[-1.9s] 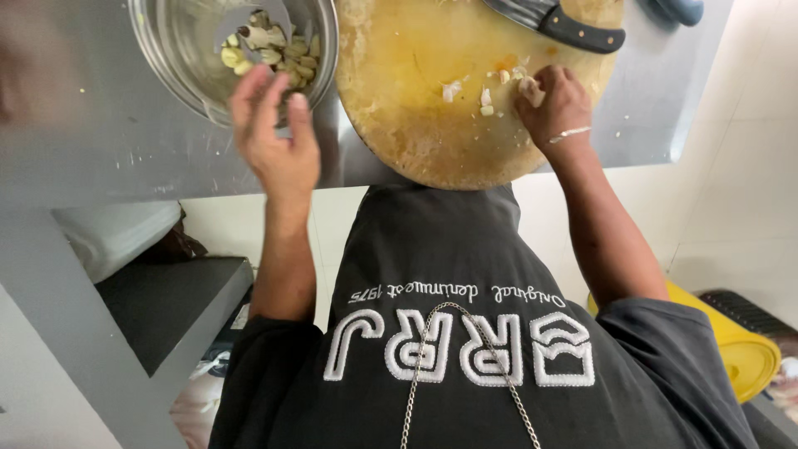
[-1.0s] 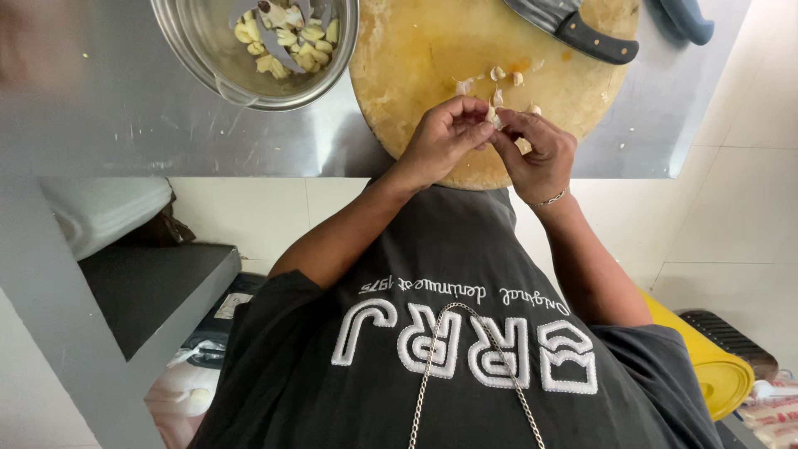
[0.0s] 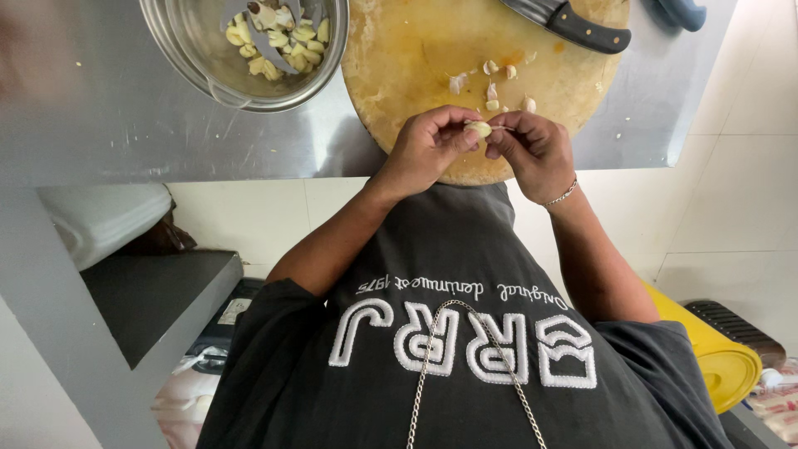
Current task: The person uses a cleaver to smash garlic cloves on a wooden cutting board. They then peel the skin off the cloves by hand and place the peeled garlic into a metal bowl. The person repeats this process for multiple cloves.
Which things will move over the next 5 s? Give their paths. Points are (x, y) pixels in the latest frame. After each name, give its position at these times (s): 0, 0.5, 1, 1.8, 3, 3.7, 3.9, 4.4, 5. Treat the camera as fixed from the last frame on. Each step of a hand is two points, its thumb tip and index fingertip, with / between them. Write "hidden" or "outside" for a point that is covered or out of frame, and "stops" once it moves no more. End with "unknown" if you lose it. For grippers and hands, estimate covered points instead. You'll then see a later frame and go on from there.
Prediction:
garlic clove: (480, 128) (488, 129) (484, 120) (456, 111) hidden hidden hidden hidden hidden
garlic clove: hidden hidden hidden hidden hidden (448, 122) (450, 123) (447, 128) (513, 85)
left hand: (475, 136)/(481, 121) (478, 127)/(485, 114) (480, 133)/(485, 114) (443, 108)/(458, 104) (429, 146)/(428, 135) (438, 117)/(444, 113) (438, 125)/(445, 117) (446, 131)/(448, 111) (504, 100)/(504, 77)
right hand: (494, 130)/(491, 130) (497, 138)/(495, 138) (497, 135)/(497, 135) (513, 107)/(514, 110) (479, 110)/(486, 103) (451, 135)/(458, 127) (451, 134)/(458, 127) (455, 140)/(457, 126) (522, 109)/(530, 100)

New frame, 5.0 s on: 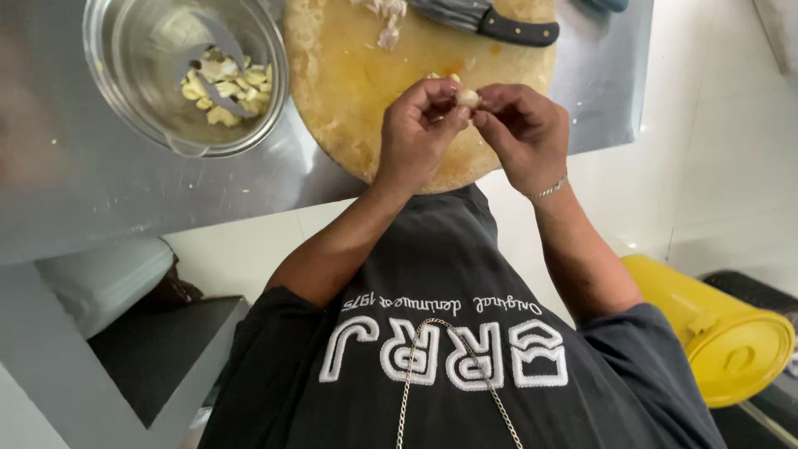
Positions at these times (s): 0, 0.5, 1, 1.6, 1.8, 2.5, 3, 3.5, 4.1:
garlic clove: (468, 97) (470, 110) (472, 122) (475, 120) (472, 120) (475, 121) (475, 115) (470, 115) (472, 128)
left hand: (462, 112)/(459, 91) (470, 117)/(475, 95) (465, 132)/(468, 104) (465, 124)/(468, 109) (473, 129)/(472, 100) (472, 127)/(468, 111) (477, 122)/(477, 109) (464, 119)/(468, 106) (463, 136)/(470, 122)
right hand: (479, 118)/(485, 109) (487, 116)/(488, 105) (498, 128)/(493, 123) (492, 122)/(491, 115) (484, 119)/(487, 114) (488, 127)/(494, 122) (493, 120)/(503, 120) (499, 120)/(497, 108) (488, 123)/(485, 127)

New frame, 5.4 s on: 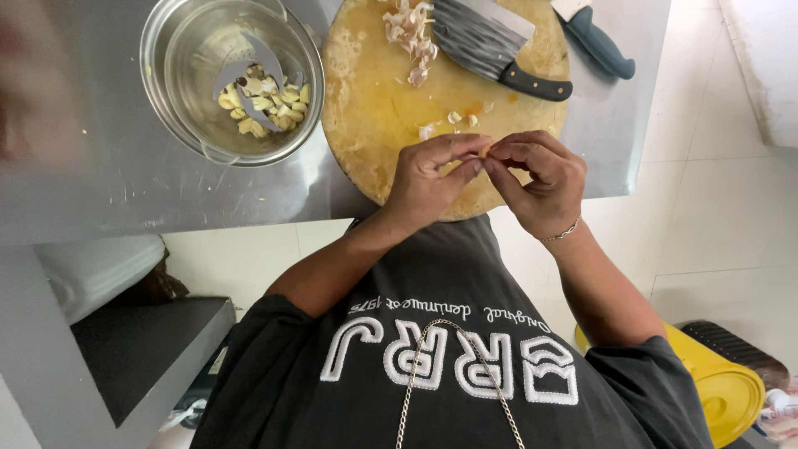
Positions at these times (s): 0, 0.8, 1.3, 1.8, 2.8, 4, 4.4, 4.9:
garlic clove: (484, 151) (478, 151) (470, 141) (472, 156) (455, 139) hidden hidden hidden
left hand: (479, 162)/(485, 140) (475, 159)/(479, 143) (466, 142)/(460, 132) (468, 159)/(464, 148) (452, 143)/(467, 126) (436, 143)/(448, 128) (438, 144)/(437, 117) (430, 142)/(431, 120)
right hand: (488, 160)/(495, 152) (488, 154)/(495, 149) (488, 149)/(486, 141) (489, 150)/(494, 151) (485, 142)/(479, 146) (446, 150)/(447, 139) (455, 134)/(462, 134) (437, 142)/(436, 133)

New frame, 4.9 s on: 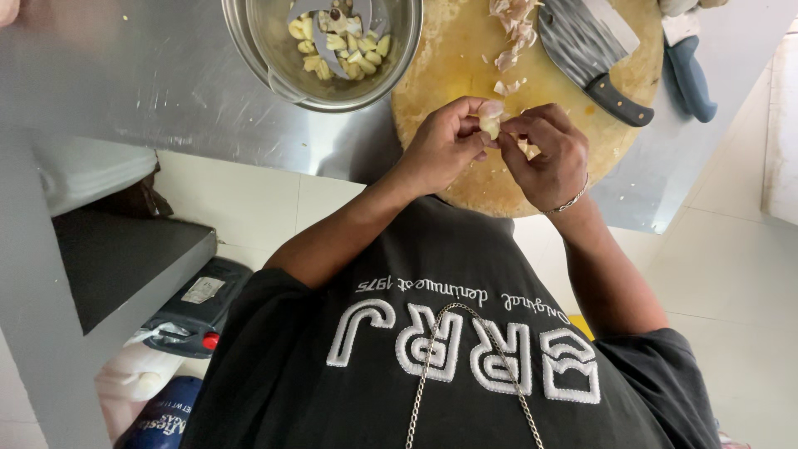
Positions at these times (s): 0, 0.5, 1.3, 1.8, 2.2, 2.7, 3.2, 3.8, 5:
garlic clove: (490, 125) (488, 121) (486, 135) (492, 134) (491, 132) (482, 127) (482, 129) (467, 129) hidden
left hand: (491, 134)/(498, 111) (488, 130)/(493, 106) (487, 145)/(494, 107) (493, 143)/(489, 123) (482, 126)/(492, 112) (484, 131)/(486, 106) (476, 128)/(475, 98) (455, 121)/(459, 96) (483, 120)/(489, 75)
right hand: (504, 137)/(508, 128) (511, 128)/(518, 122) (502, 141)/(495, 128) (510, 137)/(509, 133) (508, 137)/(510, 133) (493, 139)/(496, 134) (496, 136)/(496, 130) (538, 85)/(542, 90) (538, 112)/(543, 106)

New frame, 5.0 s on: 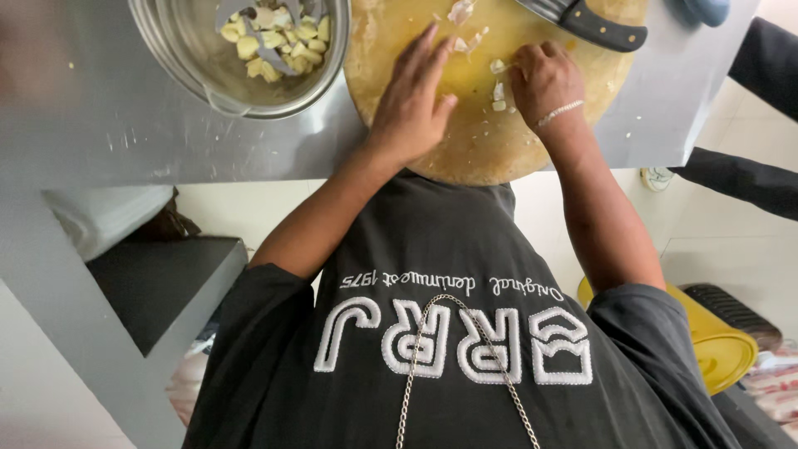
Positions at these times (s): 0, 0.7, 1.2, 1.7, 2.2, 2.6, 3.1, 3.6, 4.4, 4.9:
garlic clove: hidden (483, 82) (472, 77) (483, 100) (486, 99) (485, 103) (453, 86) hidden hidden hidden
garlic clove: (499, 106) (499, 106) (499, 106) (499, 106) (499, 106) (499, 106) (499, 106) (494, 106) (488, 105) (378, 68)
garlic clove: (497, 66) (497, 66) (497, 66) (497, 66) (497, 66) (497, 66) (497, 66) (497, 66) (497, 66) (487, 79)
left hand: (451, 91)/(446, 41) (482, 88)/(488, 72) (473, 92)/(475, 75) (485, 112)/(484, 84) (488, 112)/(487, 90) (486, 111)/(485, 92) (441, 84)/(456, 69) (328, 52)/(320, 30) (486, 104)/(486, 97) (379, 76)/(373, 59)
right hand: (518, 68)/(522, 59) (514, 82)/(535, 72) (503, 96)/(508, 76) (494, 93)/(494, 91) (498, 93)/(507, 96) (494, 100)/(503, 102) (514, 74)/(513, 79) (516, 75)/(523, 80) (497, 108)/(497, 99) (513, 60)/(524, 62)

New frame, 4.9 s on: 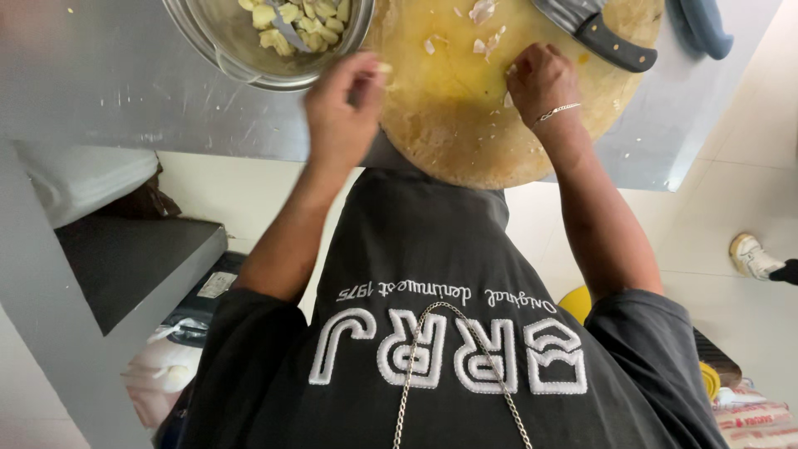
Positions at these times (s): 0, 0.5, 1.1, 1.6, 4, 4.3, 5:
garlic clove: (492, 86) (481, 100) (469, 90) (378, 41) hidden hidden hidden
pile of garlic skins: (483, 10) (483, 10) (483, 10) (483, 10) hidden hidden outside
left hand: (382, 76)/(377, 59) (464, 96)/(476, 86) (462, 93)/(468, 81) (367, 50)/(377, 24) unknown
right hand: (513, 70)/(524, 73) (494, 95)/(502, 90) (480, 82)/(476, 88) (402, 31)/(387, 37) (574, 89)/(593, 72) (534, 107)/(551, 116) (579, 98)/(599, 69)

